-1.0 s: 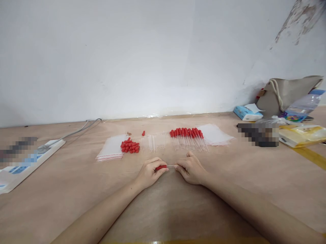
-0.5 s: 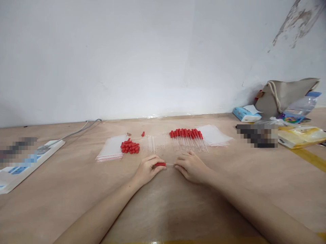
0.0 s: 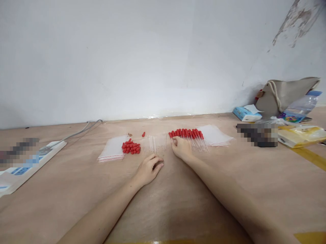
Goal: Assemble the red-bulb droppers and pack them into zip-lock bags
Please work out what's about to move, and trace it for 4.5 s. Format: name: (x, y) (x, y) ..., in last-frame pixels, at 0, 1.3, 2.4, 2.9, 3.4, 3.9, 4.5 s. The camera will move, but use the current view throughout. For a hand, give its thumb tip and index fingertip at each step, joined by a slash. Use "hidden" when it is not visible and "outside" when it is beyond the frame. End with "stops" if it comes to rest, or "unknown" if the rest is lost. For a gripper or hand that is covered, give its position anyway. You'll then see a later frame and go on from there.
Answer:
red rubber bulb: (144, 134) (144, 134) (156, 133) (164, 160) (164, 163) stops
clear glass dropper tube: hidden hidden (184, 148) (176, 159) (175, 162) stops
left hand: (162, 164)/(165, 163) (161, 161)/(163, 159) (155, 134)/(156, 133) (166, 161)/(168, 159) (167, 164)/(168, 164) (169, 168)/(170, 169) (169, 166)/(170, 166)
right hand: (173, 142)/(173, 140) (168, 141)/(171, 143) (189, 150)/(185, 149) (181, 161)/(181, 162) (181, 162)/(179, 164) (179, 165)/(179, 167) (177, 166)/(180, 170)

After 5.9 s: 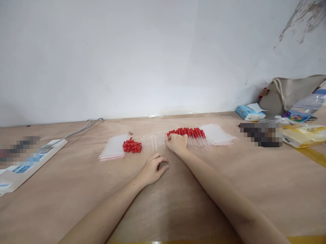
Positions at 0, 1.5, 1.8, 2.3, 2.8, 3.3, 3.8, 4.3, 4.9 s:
red rubber bulb: hidden (162, 153) (166, 162) (167, 162) (169, 163) (170, 168) (168, 169) (165, 165) (176, 135)
left hand: (168, 166)/(169, 164) (156, 150)/(155, 153) (166, 164)/(165, 158) (168, 163)/(170, 163) (171, 165)/(174, 165) (173, 169)/(175, 171) (173, 170)/(175, 172) (167, 166)/(170, 163) (164, 164)/(166, 162)
right hand: (167, 139)/(170, 141) (190, 164)/(192, 165) (189, 169)/(190, 163) (183, 161)/(185, 163) (182, 164)/(183, 165) (182, 165)/(183, 167) (181, 166)/(182, 169) (179, 168)/(179, 170) (175, 138)/(176, 142)

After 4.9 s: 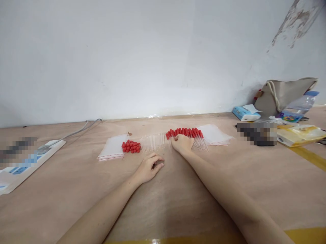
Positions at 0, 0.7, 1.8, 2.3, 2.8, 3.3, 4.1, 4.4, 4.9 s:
red rubber bulb: hidden hidden hidden (168, 160) (167, 159) (167, 163) (166, 167) (166, 162) (165, 164)
clear glass dropper tube: hidden hidden (184, 146) (181, 154) (177, 160) (176, 163) (174, 166) (176, 161) (175, 164)
right hand: (173, 138)/(174, 142) (164, 141)/(166, 141) (186, 150)/(186, 151) (186, 158)/(182, 158) (182, 162)/(179, 163) (182, 163)/(179, 164) (178, 165)/(179, 169) (180, 160)/(180, 166) (177, 162)/(179, 168)

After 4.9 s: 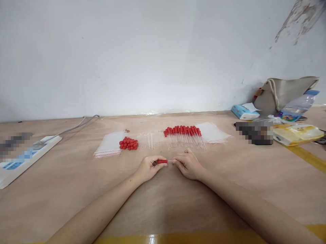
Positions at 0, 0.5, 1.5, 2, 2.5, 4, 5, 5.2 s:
red rubber bulb: (162, 161) (177, 132) hidden hidden hidden hidden hidden hidden
clear glass dropper tube: (172, 161) (179, 137) hidden hidden hidden hidden hidden hidden
red rubber bulb: hidden hidden hidden (129, 141) (134, 139) (167, 151) (167, 157) (167, 160)
clear glass dropper tube: hidden hidden hidden (172, 137) (182, 145) (179, 151) (177, 157) (177, 159)
left hand: (167, 164)/(167, 162) (165, 163)/(166, 158) (130, 135)/(129, 133) (137, 138)/(138, 145) (142, 137)/(143, 139) (166, 154)/(169, 150) (168, 158)/(172, 156) (169, 161)/(173, 161)
right hand: (174, 160)/(175, 165) (176, 136)/(178, 143) (162, 136)/(164, 138) (174, 140)/(176, 142) (187, 150)/(188, 152) (184, 153)/(180, 152) (182, 158)/(177, 158) (182, 158)/(177, 158)

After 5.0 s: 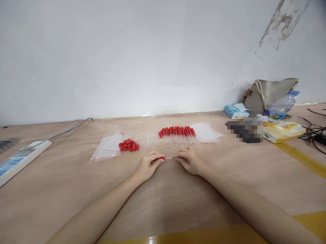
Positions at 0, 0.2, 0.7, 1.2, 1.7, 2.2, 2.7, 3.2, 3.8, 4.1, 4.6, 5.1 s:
red rubber bulb: (161, 158) (162, 161) (161, 163) (163, 155) (188, 131) hidden hidden hidden hidden hidden hidden hidden
clear glass dropper tube: (172, 158) (172, 160) (171, 162) (173, 158) (191, 136) hidden hidden hidden hidden hidden hidden hidden
red rubber bulb: hidden hidden hidden hidden hidden hidden hidden hidden (127, 142) (127, 141) (154, 150) (155, 154)
clear glass dropper tube: hidden hidden hidden hidden hidden hidden hidden (169, 136) (182, 150) (183, 150) (172, 146) (167, 154)
left hand: (163, 159)/(166, 157) (164, 162)/(168, 161) (165, 164)/(167, 164) (161, 160)/(164, 151) (161, 162)/(164, 160) (161, 161)/(164, 160) (161, 161)/(164, 159) (161, 159)/(163, 158) (130, 142)/(130, 144) (129, 140)/(128, 141) (154, 152)/(157, 149) (157, 156)/(159, 155)
right hand: (176, 159)/(172, 159) (177, 159)/(172, 159) (175, 161)/(173, 163) (177, 158)/(177, 160) (188, 134)/(189, 137) (173, 140)/(172, 142) (159, 139)/(160, 139) (171, 139)/(172, 141) (188, 155)/(183, 152) (189, 155)/(186, 154) (176, 149)/(171, 146) (171, 156)/(167, 155)

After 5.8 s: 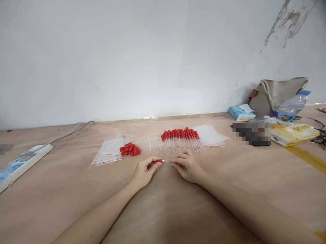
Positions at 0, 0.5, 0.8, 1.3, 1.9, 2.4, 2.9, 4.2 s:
red rubber bulb: (158, 161) (161, 168) (161, 170) (167, 155) (175, 130) hidden hidden hidden
clear glass dropper tube: (170, 161) (171, 165) (171, 169) (176, 160) (178, 137) hidden hidden hidden
left hand: (160, 164)/(162, 161) (163, 169)/(165, 169) (165, 171)/(167, 171) (160, 165)/(162, 159) (160, 166)/(163, 165) (160, 165)/(164, 165) (161, 167)/(164, 166) (141, 148)/(145, 145)
right hand: (174, 164)/(168, 162) (175, 165)/(172, 165) (175, 167)/(174, 170) (179, 161)/(181, 166) (177, 136)/(178, 141) (167, 128)/(169, 134) (160, 142)/(160, 142) (181, 158)/(178, 157)

